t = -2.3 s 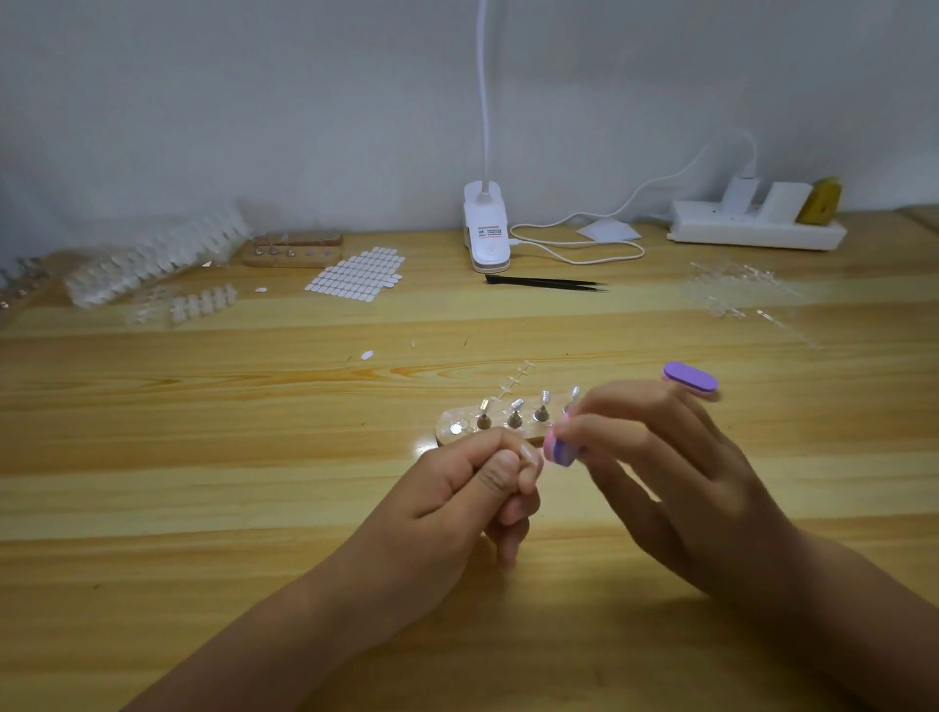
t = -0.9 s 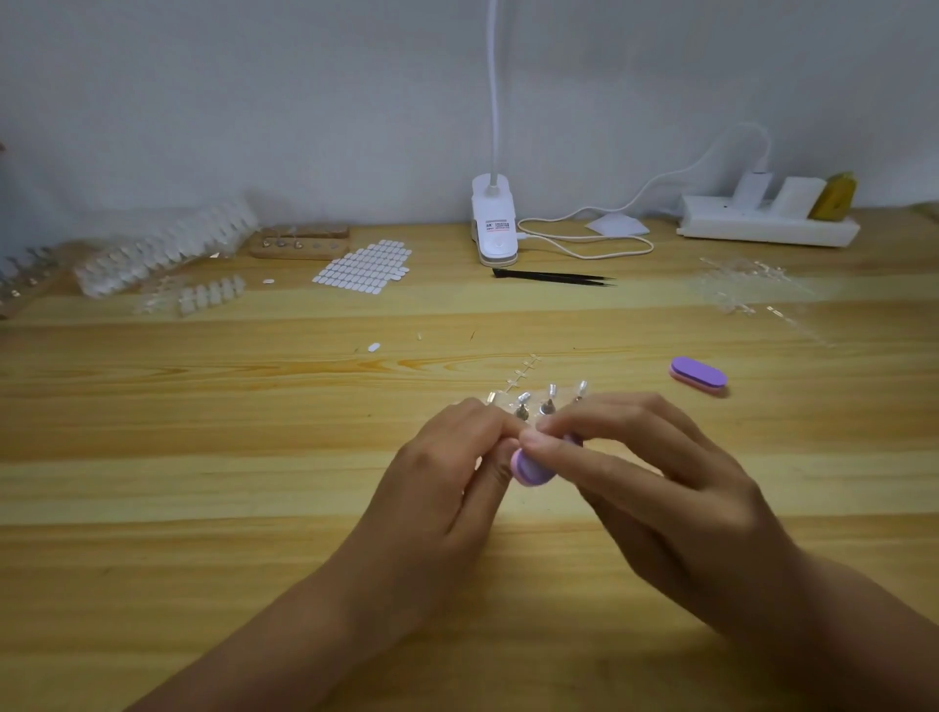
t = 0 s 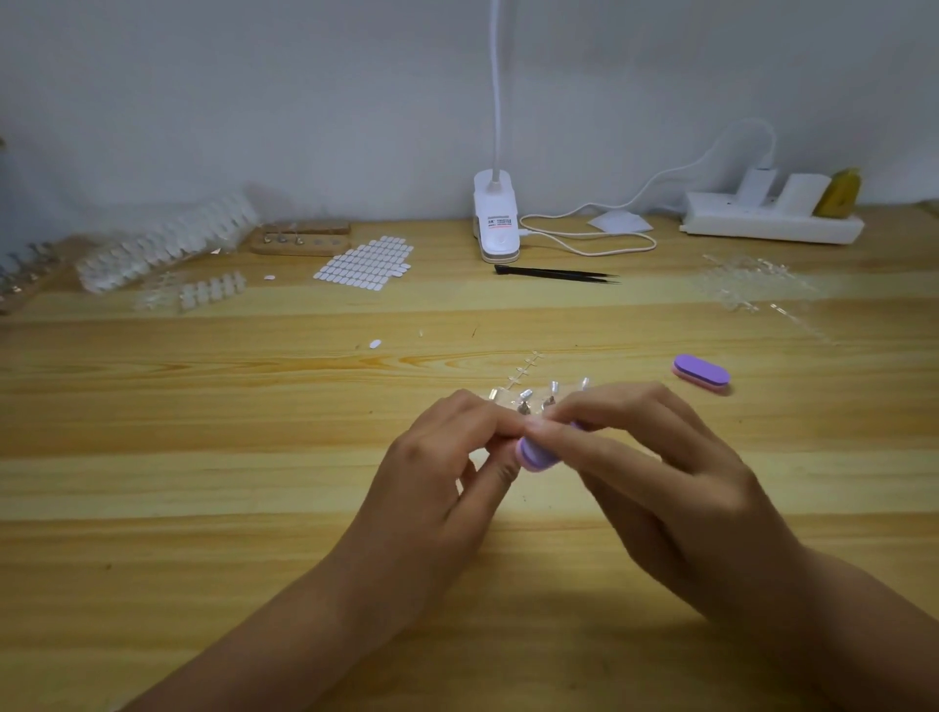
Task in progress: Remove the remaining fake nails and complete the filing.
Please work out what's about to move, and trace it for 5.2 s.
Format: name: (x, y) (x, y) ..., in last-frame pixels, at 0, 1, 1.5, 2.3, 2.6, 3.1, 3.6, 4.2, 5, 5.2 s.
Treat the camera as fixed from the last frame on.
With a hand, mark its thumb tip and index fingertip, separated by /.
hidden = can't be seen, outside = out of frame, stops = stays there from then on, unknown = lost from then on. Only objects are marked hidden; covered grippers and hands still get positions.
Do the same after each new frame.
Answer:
pink and purple nail buffer block: (538, 451) (570, 410) (578, 406) (562, 429) (562, 430) (587, 402) (582, 419) (586, 406) (591, 406) (584, 415)
metal holder with clear fake nail: (493, 396) (493, 396) (513, 410) (535, 438) (546, 451) (554, 436) (560, 436) (563, 428) (552, 412) (539, 424)
left hand: (525, 441)/(550, 443) (501, 404)/(504, 391) (510, 410)/(514, 402) (561, 457)/(561, 395) (564, 470)/(555, 413) (565, 471)/(551, 411) (571, 461)/(567, 406) (573, 462)/(569, 405) (548, 435)/(561, 399) (532, 446)/(556, 428)
right hand: (586, 439)/(545, 400) (603, 412)/(572, 384) (602, 413)/(576, 374) (586, 437)/(572, 390) (586, 431)/(564, 390) (609, 406)/(582, 374) (603, 418)/(580, 384) (609, 416)/(582, 378) (608, 412)/(593, 378) (602, 420)/(585, 389)

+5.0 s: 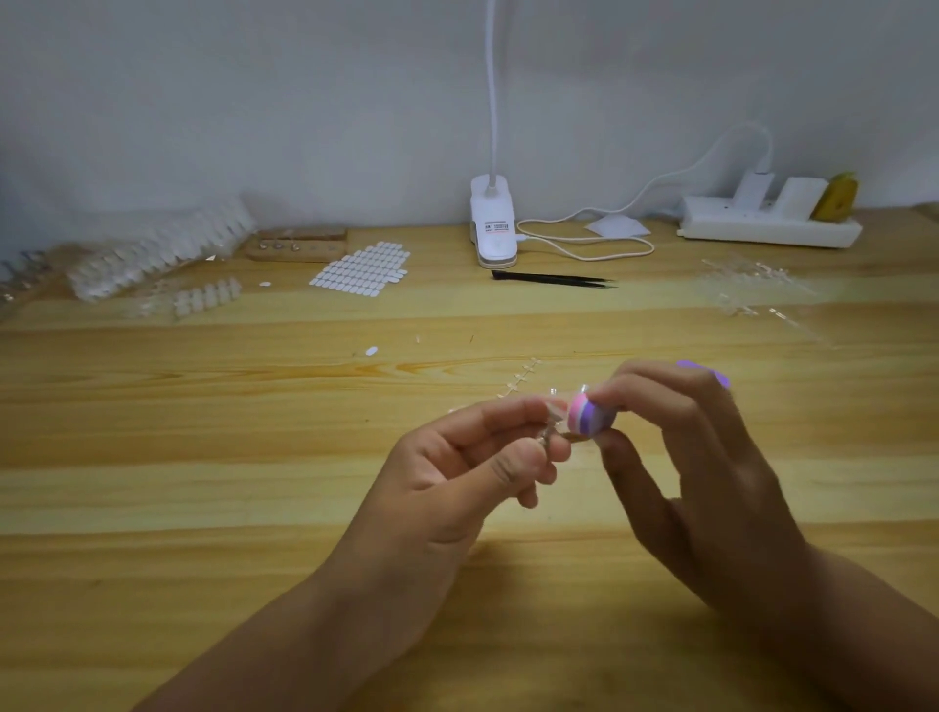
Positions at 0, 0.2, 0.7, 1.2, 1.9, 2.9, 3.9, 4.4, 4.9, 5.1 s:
pink and purple nail buffer block: (590, 415) (582, 425) (582, 423) (563, 456) (582, 429) (568, 479) (545, 490) (578, 451) (577, 457) (567, 457)
metal holder with clear fake nail: (550, 424) (537, 436) (537, 447) (540, 449) (544, 451) (537, 463) stops
left hand: (546, 447)/(559, 409) (530, 457)/(554, 438) (530, 467)/(558, 465) (545, 464)/(562, 466) (531, 450)/(557, 480) (543, 463)/(540, 510) (536, 454)/(540, 507) (539, 460)/(521, 512) (536, 462)/(523, 517) (535, 453)/(542, 505)
right hand: (607, 422)/(592, 387) (601, 430)/(584, 399) (613, 417)/(577, 396) (603, 435)/(562, 415) (609, 429)/(583, 400) (598, 460)/(572, 427) (582, 460)/(550, 430) (604, 447)/(579, 408) (602, 445)/(576, 416) (598, 447)/(568, 410)

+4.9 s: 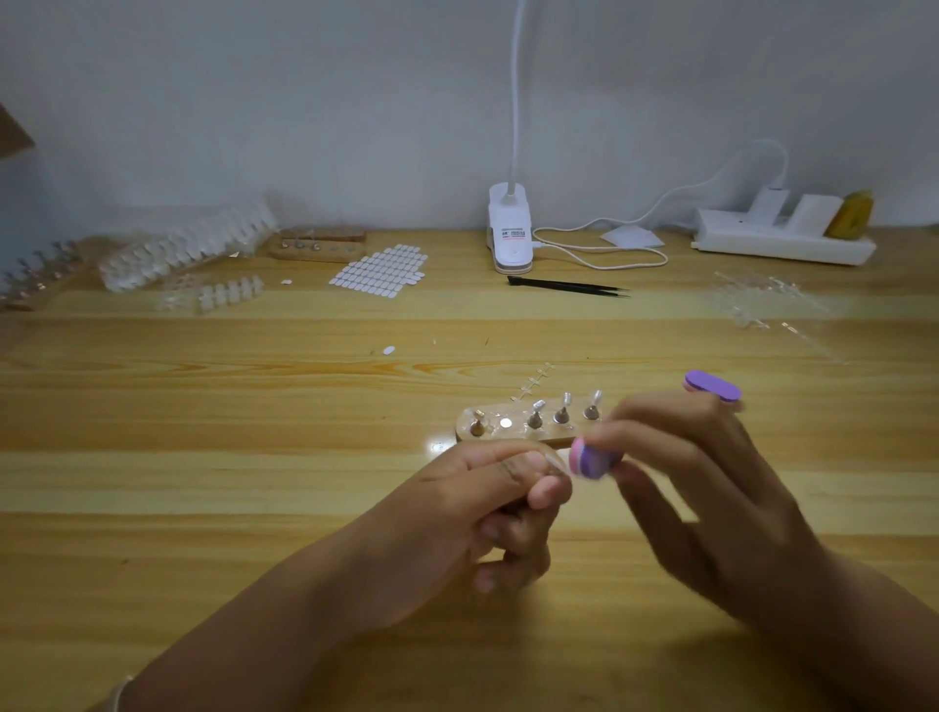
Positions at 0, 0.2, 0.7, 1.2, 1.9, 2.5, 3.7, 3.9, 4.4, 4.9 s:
pink and purple nail buffer block: (593, 458) (584, 457) (591, 428) (596, 420) (598, 398) (618, 392) (587, 424) (582, 437) (607, 414) (570, 461)
metal holder with clear fake nail: (556, 462) (555, 459) (554, 450) (514, 397) (515, 406) stops
metal holder with clear fake nail: (536, 415) (536, 415) (536, 415) (536, 415) (536, 415) (569, 416) (575, 446) (574, 455) (581, 463) (582, 460)
left hand: (554, 461)/(541, 512) (552, 453)/(558, 503) (549, 458)/(558, 480) (509, 398)/(522, 402) (517, 425)/(528, 397) (565, 412)/(560, 410) (585, 476)/(590, 407) (583, 468)/(591, 417) (602, 498)/(595, 451) (588, 483)/(609, 443)
right hand: (617, 448)/(594, 418) (613, 449)/(587, 412) (621, 426)/(592, 393) (621, 428)/(595, 389) (606, 419)/(602, 387) (616, 409)/(621, 361) (603, 445)/(598, 388) (603, 450)/(594, 408) (634, 426)/(602, 394) (605, 456)/(569, 417)

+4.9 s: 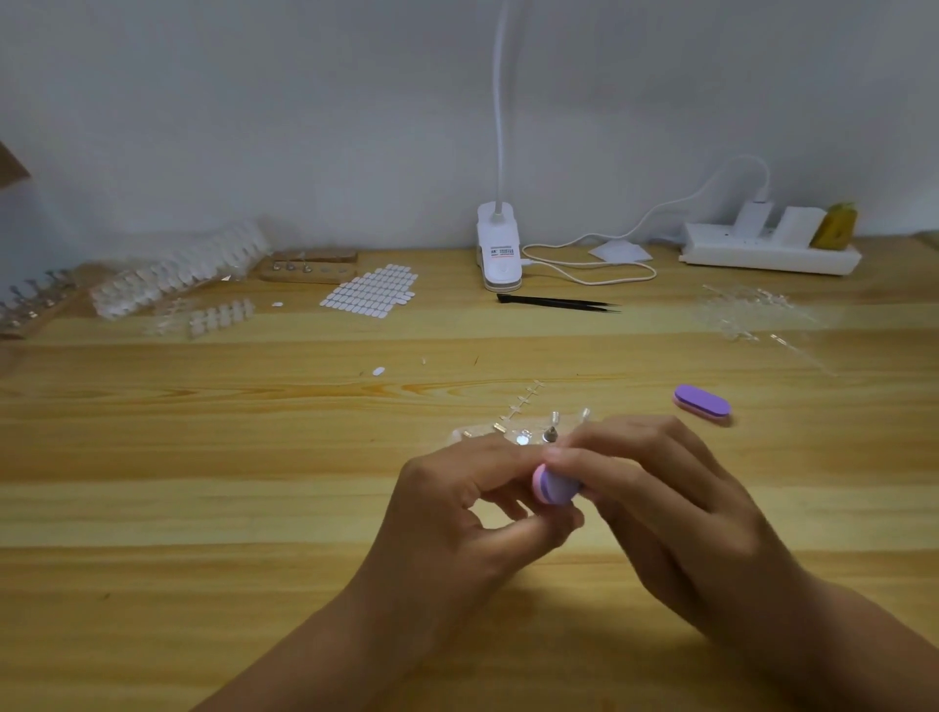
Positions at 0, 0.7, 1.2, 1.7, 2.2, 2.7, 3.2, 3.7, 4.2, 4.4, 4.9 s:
pink and purple nail buffer block: (556, 483) (581, 457) (584, 446) (591, 431) (556, 479) (608, 413) (580, 431) (587, 438) (587, 452) (590, 451) (601, 428)
metal holder with clear fake nail: (564, 484) (565, 479) (563, 471) (553, 470) (557, 468) (561, 466) (563, 465) (560, 459) (569, 474) (568, 465) (564, 450)
left hand: (574, 506)/(592, 466) (570, 483)/(584, 437) (572, 493)/(584, 440) (561, 492)/(579, 452) (572, 493)/(590, 456) (562, 487)/(578, 442) (573, 495)/(580, 432) (567, 492)/(569, 429) (579, 491)/(582, 437) (579, 488)/(583, 434) (569, 476)/(575, 423)
right hand: (592, 477)/(554, 438) (604, 459)/(579, 426) (605, 457)/(590, 413) (617, 437)/(589, 403) (593, 476)/(565, 437) (625, 432)/(613, 379) (595, 460)/(594, 413) (603, 455)/(598, 408) (600, 459)/(597, 417) (601, 457)/(596, 432) (612, 440)/(603, 410)

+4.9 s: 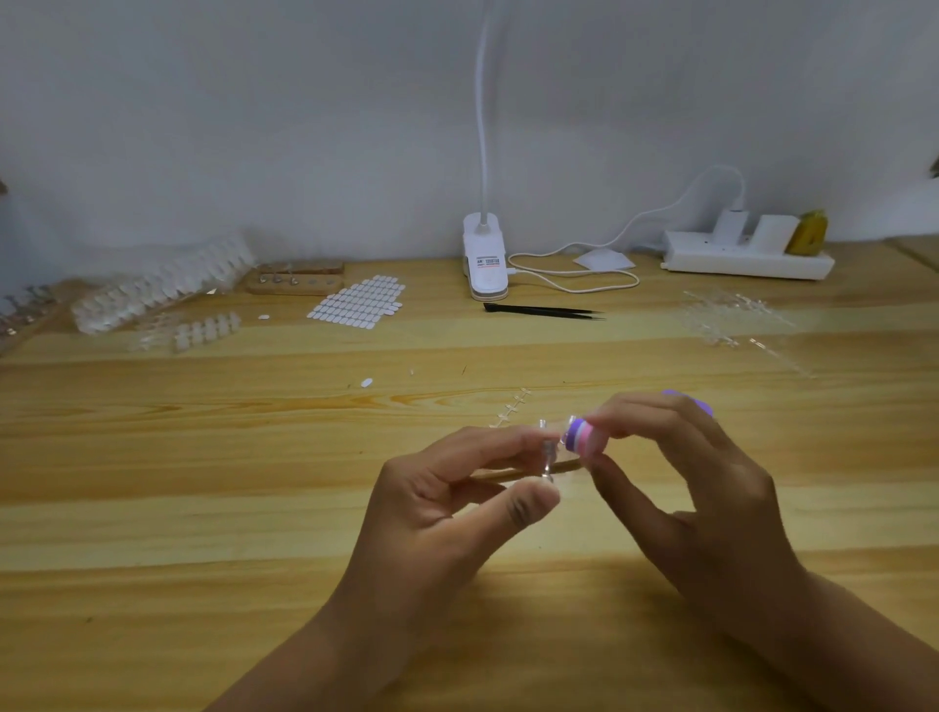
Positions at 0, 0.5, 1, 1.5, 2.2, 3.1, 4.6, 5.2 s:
pink and purple nail buffer block: (585, 436) (585, 451) (577, 457) (562, 481) (575, 461) (578, 461) (572, 478) (581, 459)
metal holder with clear fake nail: (549, 460) (550, 454) (534, 455) (539, 466) (539, 466) (546, 484) (533, 487) (533, 484)
left hand: (555, 486)/(559, 432) (550, 477)/(573, 438) (529, 468)/(556, 473) (532, 471)/(566, 490) (526, 469)/(556, 487) (533, 478)/(548, 532) (532, 487)/(511, 529) (530, 479)/(513, 525)
right hand: (597, 448)/(587, 419) (591, 466)/(589, 429) (589, 462)/(585, 436) (585, 469)/(569, 449) (594, 461)/(577, 440) (595, 460)/(576, 439) (593, 467)/(572, 445) (597, 455)/(577, 437)

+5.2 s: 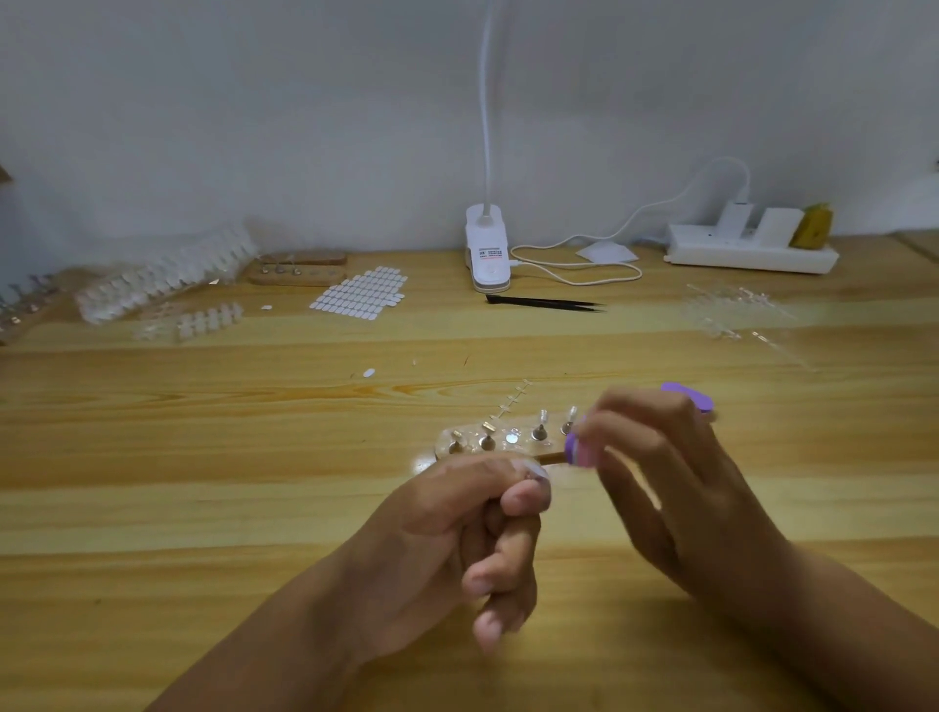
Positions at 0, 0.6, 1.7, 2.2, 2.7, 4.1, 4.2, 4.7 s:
pink and purple nail buffer block: (582, 448) (609, 413) (616, 410) (623, 405) (596, 432) (572, 456) (584, 436) (567, 463)
metal holder with clear fake nail: (534, 471) (529, 428) hidden hidden hidden (518, 422) stops
metal holder with clear fake nail: (540, 427) (540, 427) (563, 461) (565, 453) (568, 441) (569, 478) (560, 463) (569, 487)
left hand: (531, 466)/(514, 511) (534, 426)/(549, 425) (555, 439)/(562, 417) (569, 433)/(569, 450) (574, 468)/(578, 414) (596, 497)/(585, 440) (591, 494)/(578, 436) (598, 506)/(583, 459)
right hand: (598, 445)/(579, 426) (617, 422)/(609, 406) (623, 422)/(614, 400) (627, 421)/(624, 400) (602, 451)/(597, 408) (603, 452)/(582, 415) (608, 434)/(584, 410) (599, 456)/(579, 422)

